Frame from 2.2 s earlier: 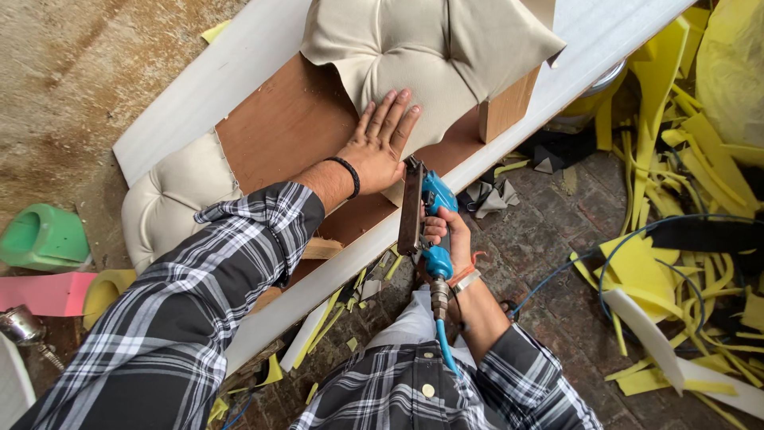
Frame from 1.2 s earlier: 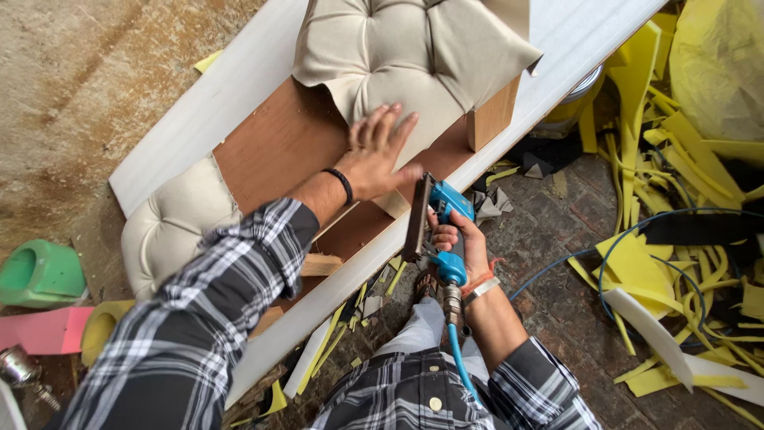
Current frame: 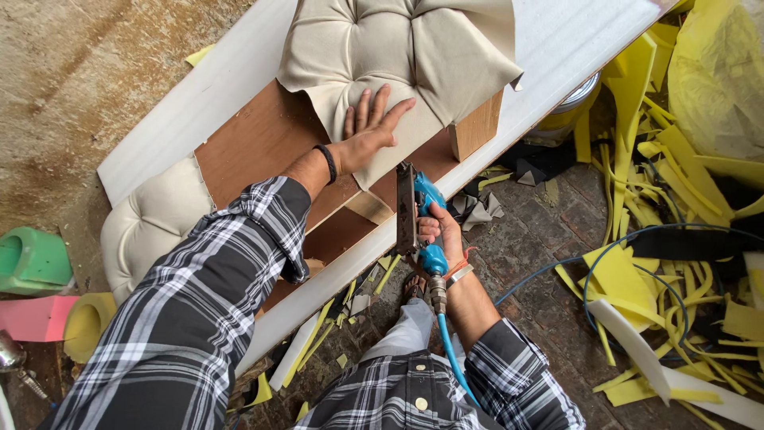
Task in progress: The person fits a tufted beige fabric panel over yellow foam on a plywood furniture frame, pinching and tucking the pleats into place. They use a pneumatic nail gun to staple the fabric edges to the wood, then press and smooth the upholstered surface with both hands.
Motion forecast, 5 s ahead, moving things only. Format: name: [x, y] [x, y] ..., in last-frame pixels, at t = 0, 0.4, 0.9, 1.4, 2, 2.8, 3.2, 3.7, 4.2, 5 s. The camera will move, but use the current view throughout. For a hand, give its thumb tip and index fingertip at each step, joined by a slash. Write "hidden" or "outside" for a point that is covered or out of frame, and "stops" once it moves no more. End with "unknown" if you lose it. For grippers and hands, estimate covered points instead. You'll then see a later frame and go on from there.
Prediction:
blue pneumatic staple gun: [421, 217] [484, 212] [589, 140] [540, 37] [531, 45] stops
tufted beige fabric panel: [394, 66] [394, 66] [394, 66] [394, 66] [354, 26] [358, 50] [368, 47] [362, 63] [383, 51] [377, 48]
left hand: [394, 143]/[412, 99] [418, 141]/[409, 93] [453, 110]/[427, 72] [379, 80]/[375, 68] [372, 83]/[354, 69] [398, 65]/[360, 53] [429, 53]/[391, 28] [399, 56]/[376, 40] [450, 65]/[432, 18] [485, 109]/[500, 54]
right hand: [433, 198]/[417, 204] [499, 196]/[472, 199] [578, 108]/[577, 118] [534, 46]/[524, 10] [447, 18]/[438, 33] [466, 95]/[470, 105] outside/[439, 10] [427, 22]/[428, 42] [525, 74]/[488, 100] [522, 88]/[501, 90]

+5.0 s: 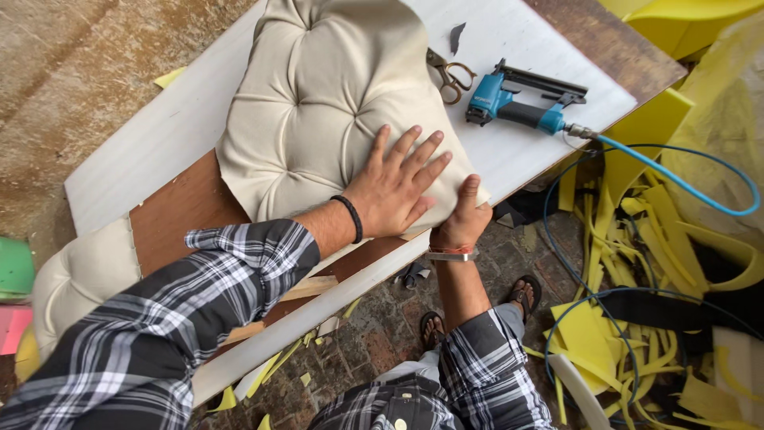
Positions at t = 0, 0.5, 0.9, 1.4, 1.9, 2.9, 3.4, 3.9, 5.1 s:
blue pneumatic staple gun: [523, 102] [523, 102] [507, 121] [460, 258] [430, 262] [477, 259] [515, 170] [523, 131] [403, 14]
padded plywood furniture frame: [209, 203] [209, 203] [209, 203] [209, 203] [209, 203] [209, 203] [214, 220] [193, 272] [153, 279]
tufted beige fabric panel: [334, 113] [330, 104] [327, 109] [331, 115] [334, 111] [326, 117] [309, 99] [318, 175] [275, 218]
left hand: [430, 205]/[448, 154] [444, 201]/[433, 183] [440, 202]/[432, 190] [443, 200]/[443, 182] [443, 199]/[447, 180] [448, 181]/[441, 174] [425, 132]/[420, 118] [421, 282]/[432, 277] [364, 204]/[295, 183]
right hand: [475, 182]/[459, 172] [492, 138]/[507, 134] [508, 142]/[521, 103] [448, 298]/[455, 285] [420, 298]/[425, 278] [481, 284]/[484, 254] [508, 199]/[513, 180] [524, 169]/[530, 132] [271, 65]/[258, 62]

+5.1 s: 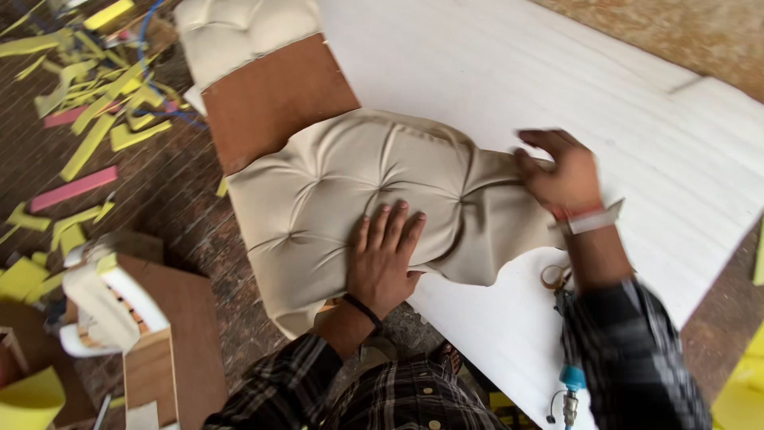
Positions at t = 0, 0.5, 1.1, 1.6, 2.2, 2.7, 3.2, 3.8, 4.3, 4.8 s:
padded plywood furniture frame: [304, 125] [311, 115] [339, 81] [319, 67] [351, 92] [363, 105] stops
tufted beige fabric panel: [382, 209] [376, 221] [298, 192] [270, 166] [250, 149] [272, 150] [273, 146] [269, 147] [274, 152] [278, 150]
left hand: [421, 273]/[419, 212] [398, 289]/[401, 249] [225, 205]/[258, 170] [315, 221]/[288, 165] [233, 196]/[229, 169] [309, 107]/[310, 103] [318, 122]/[316, 117] [317, 119]/[317, 117] [331, 126]/[328, 126] [334, 126]/[329, 127]
right hand: [522, 157]/[524, 141] [459, 207]/[495, 221] [294, 281]/[345, 280] [350, 200]/[355, 192] [370, 170]/[384, 119] [321, 112]/[343, 115] [328, 110]/[330, 123] [324, 117]/[327, 122] [353, 137]/[348, 115] [353, 135]/[353, 135]

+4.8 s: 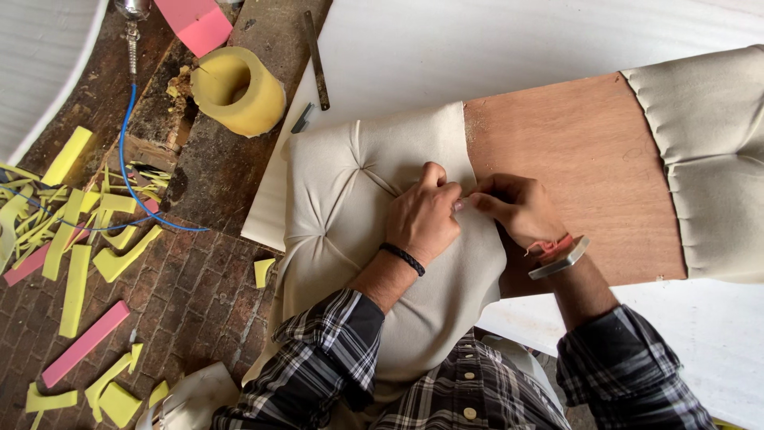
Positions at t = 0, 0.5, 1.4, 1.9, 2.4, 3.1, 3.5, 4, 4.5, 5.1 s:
blue pneumatic staple gun: hidden hidden hidden outside outside [483, 153] [496, 123] [590, 95] stops
tufted beige fabric panel: [382, 251] [376, 248] [348, 251] [317, 252] [342, 246] [365, 248] [356, 239] [362, 247] [366, 250] [369, 254]
left hand: [456, 203]/[450, 206] [451, 249]/[432, 202] [423, 233]/[428, 204] [380, 219]/[386, 193] [424, 206]/[423, 174] [470, 208]/[455, 176] [456, 203]/[447, 169] [412, 135]/[398, 98] [413, 142]/[403, 103] [428, 147]/[421, 104]
right hand: [481, 203]/[477, 201] [471, 192]/[505, 168] [733, 247]/[739, 251] outside [754, 310]/outside [503, 169]/[526, 163] [508, 143]/[531, 135] [518, 134]/[529, 83] [435, 123]/[439, 138] [440, 152]/[452, 154]

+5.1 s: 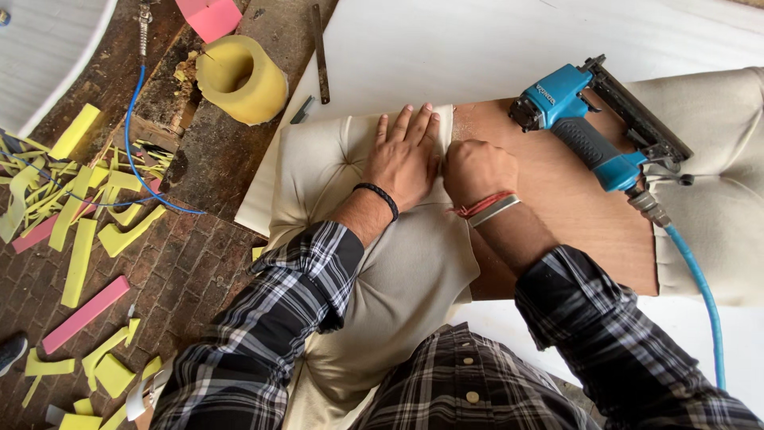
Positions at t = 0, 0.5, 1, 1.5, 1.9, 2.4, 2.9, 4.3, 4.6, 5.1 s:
blue pneumatic staple gun: [597, 125] [597, 125] [597, 125] [597, 125] [597, 125] [597, 125] [597, 125] [472, 95] [471, 123] [503, 144]
left hand: [435, 157]/[432, 114] [441, 150]/[440, 110] [445, 119]/[457, 117] [439, 115]/[446, 123] [438, 111]/[450, 107] [417, 157]/[404, 116] [431, 158]/[424, 114] [453, 145]/[441, 106] [453, 141]/[437, 106] [450, 140]/[445, 97]
right hand: [448, 162]/[459, 166] [446, 150]/[469, 150] [468, 176]/[470, 177] [469, 172]/[474, 170] [447, 142]/[458, 136] [442, 120]/[452, 142] [461, 128]/[473, 130] [494, 110]/[514, 111] [497, 136]/[516, 137] [518, 161]/[539, 159]

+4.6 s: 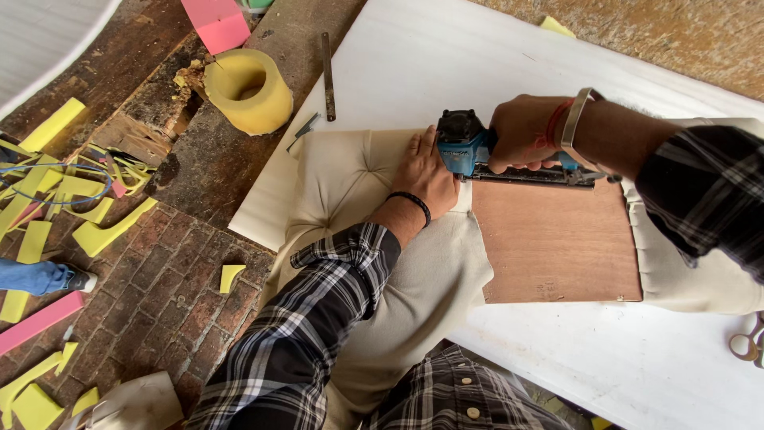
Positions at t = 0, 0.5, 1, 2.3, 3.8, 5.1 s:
blue pneumatic staple gun: [489, 153] [516, 173] [576, 191] [576, 191] [576, 191] [584, 179]
tufted beige fabric panel: [382, 275] [382, 275] [382, 275] [360, 282] [369, 283] [352, 292]
left hand: [457, 171]/[442, 139] [453, 170]/[449, 132] [446, 168]/[444, 132] [293, 332]/[296, 324] [418, 307]/[443, 287] [413, 275]/[420, 233]
right hand: [504, 167]/[521, 169] [520, 190]/[537, 190] [529, 230]/[541, 202] [423, 216]/[419, 227] [434, 297]/[430, 293] [537, 198]/[571, 169]

